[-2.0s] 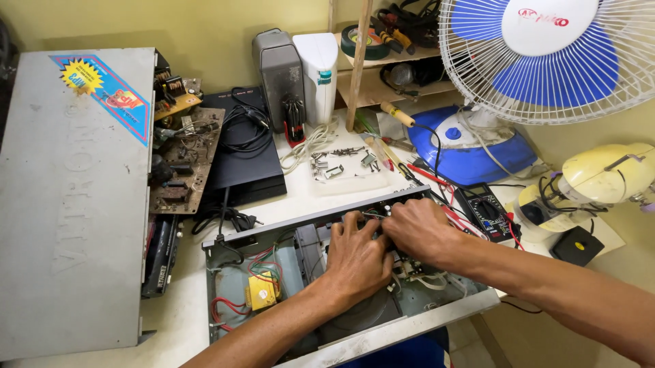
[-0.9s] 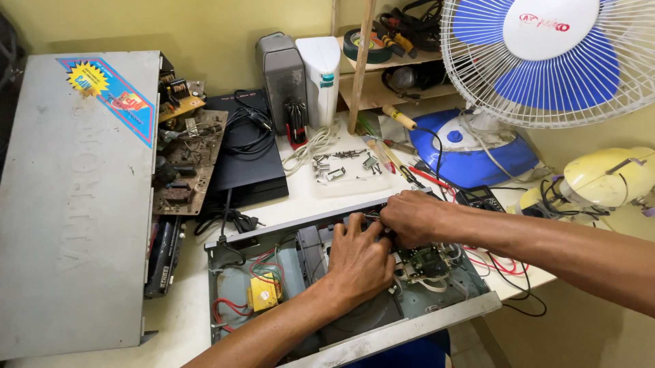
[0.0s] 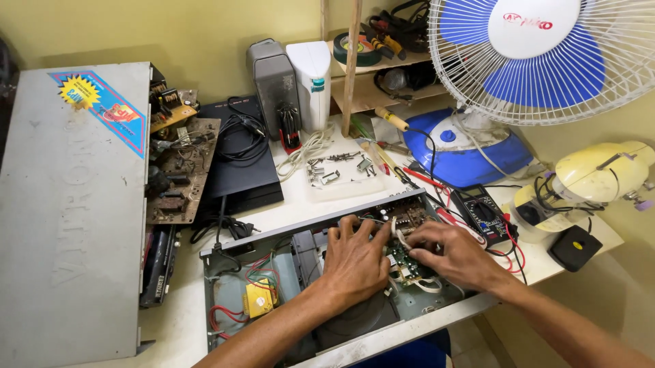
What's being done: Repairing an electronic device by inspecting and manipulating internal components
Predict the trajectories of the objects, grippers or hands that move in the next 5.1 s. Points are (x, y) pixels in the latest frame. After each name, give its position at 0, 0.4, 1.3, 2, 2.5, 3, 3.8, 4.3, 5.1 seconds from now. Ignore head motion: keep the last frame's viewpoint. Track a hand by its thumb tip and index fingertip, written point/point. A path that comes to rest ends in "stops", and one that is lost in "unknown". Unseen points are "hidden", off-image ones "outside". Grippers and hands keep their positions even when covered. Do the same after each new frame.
left hand: (380, 259)/(390, 229) (383, 257)/(394, 234) (379, 256)/(407, 230) (378, 255)/(405, 232) (375, 257)/(399, 236) (381, 257)/(395, 235) (378, 256)/(399, 238) (375, 258)/(398, 231) (404, 292)/(406, 232)
right hand: (413, 254)/(405, 244) (410, 279)/(394, 265) (422, 231)/(416, 227) (417, 228)/(411, 224) (425, 231)/(430, 235) (411, 232)/(417, 240) (404, 229)/(422, 239) (414, 233)/(420, 239) (451, 274)/(423, 237)

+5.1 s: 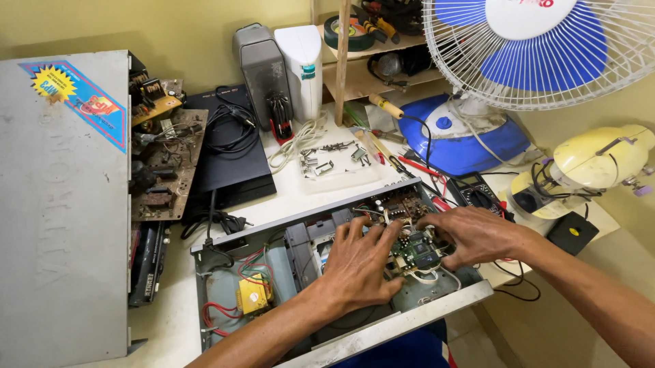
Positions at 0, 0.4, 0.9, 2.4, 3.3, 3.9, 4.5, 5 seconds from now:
small white wire connector: hidden hidden hidden (445, 232) (460, 256) (461, 250) (480, 257) (477, 279)
left hand: (400, 283)/(401, 223) (400, 280)/(398, 225) (400, 279)/(401, 226) (404, 280)/(406, 231) (402, 280)/(403, 231) (354, 215)/(326, 198) (356, 216)/(320, 210) (349, 225)/(308, 213)
right hand: (447, 263)/(418, 227) (450, 260)/(414, 225) (447, 258)/(415, 225) (447, 236)/(450, 239) (452, 269)/(461, 263) (444, 273)/(452, 237) (452, 270)/(477, 275) (447, 284)/(464, 289)

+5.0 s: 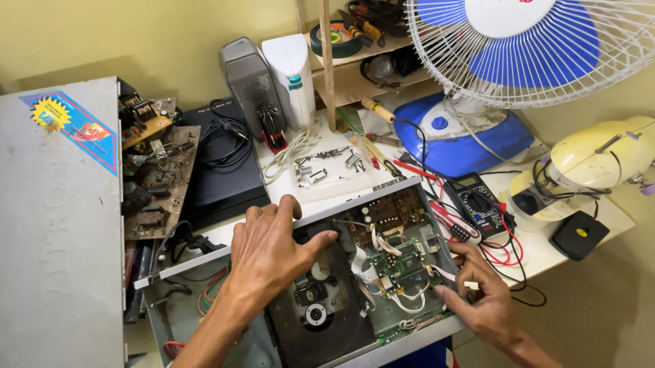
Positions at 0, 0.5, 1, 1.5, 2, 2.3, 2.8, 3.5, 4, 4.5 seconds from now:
small white wire connector: (471, 285) (481, 301) (476, 298) (472, 297) (461, 287) (454, 280) (460, 283) (459, 285) (456, 280) (435, 259)
right hand: (440, 291)/(457, 296) (447, 298)/(467, 307) (443, 294)/(462, 301) (443, 294)/(459, 300) (434, 287)/(452, 292) (432, 288)/(442, 283) (436, 288)/(443, 281) (438, 287)/(444, 281) (434, 287)/(440, 273) (429, 294)/(418, 238)

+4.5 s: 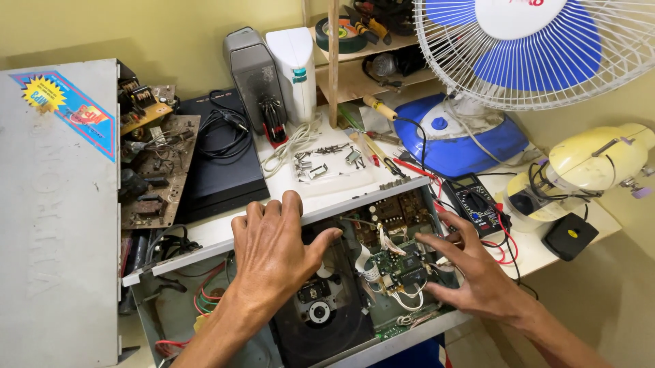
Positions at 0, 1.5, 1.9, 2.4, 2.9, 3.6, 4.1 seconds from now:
left hand: (337, 234)/(294, 212) (339, 232)/(296, 213) (339, 233)/(297, 212) (335, 229)/(302, 218) (335, 228)/(305, 216) (330, 224)/(304, 217) (332, 222)/(301, 215)
right hand: (426, 291)/(418, 236) (437, 282)/(416, 240) (435, 281)/(416, 240) (433, 279)/(408, 233) (434, 283)/(409, 237) (425, 281)/(401, 239) (386, 307)/(382, 297)

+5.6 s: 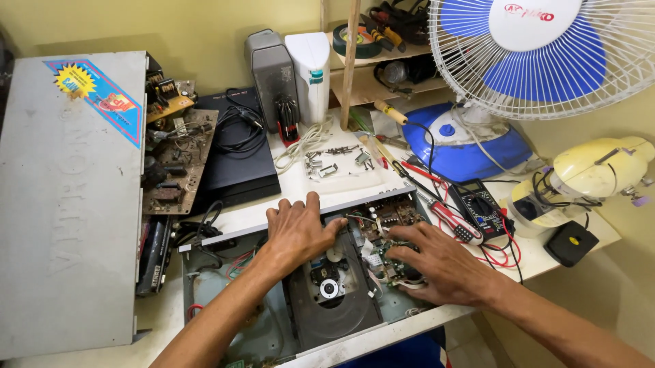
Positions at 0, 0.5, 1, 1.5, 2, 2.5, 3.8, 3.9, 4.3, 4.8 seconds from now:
left hand: (344, 218)/(315, 211) (340, 218)/(315, 211) (341, 217)/(316, 211) (340, 218)/(317, 212) (341, 219)/(317, 211) (343, 217)/(317, 213) (342, 220)/(318, 213) (342, 221)/(319, 214) (341, 225)/(324, 207) (372, 246)/(372, 245)
right hand: (402, 286)/(387, 255) (398, 284)/(386, 251) (398, 286)/(385, 251) (396, 284)/(384, 250) (397, 285)/(385, 251) (449, 251)/(434, 218) (420, 254)/(416, 240) (412, 250)/(411, 237) (405, 227)/(401, 224) (400, 216)/(395, 217)

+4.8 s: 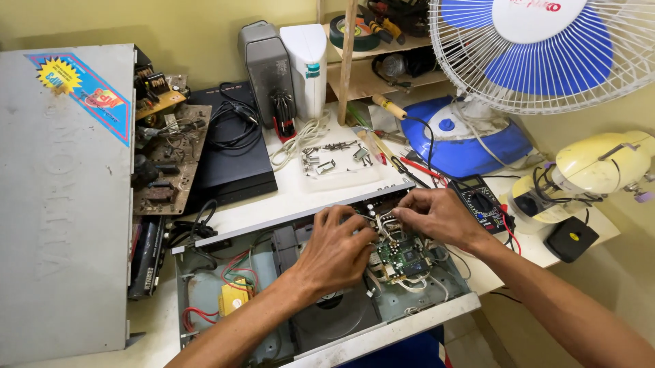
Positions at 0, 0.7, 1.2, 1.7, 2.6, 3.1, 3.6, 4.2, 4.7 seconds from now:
left hand: (370, 247)/(370, 245) (374, 258)/(368, 256) (374, 258)/(366, 257) (373, 258)/(367, 257) (372, 258)/(364, 260) (372, 258)/(362, 261) (371, 257)/(363, 259) (360, 255)/(371, 247) (364, 256)/(372, 241)
right hand: (398, 216)/(394, 217) (393, 211)/(405, 228) (418, 235)/(410, 237) (417, 232)/(405, 235) (409, 230)/(405, 231) (398, 224)/(395, 220) (397, 248)/(389, 248) (384, 252)/(376, 245) (387, 254)/(385, 247)

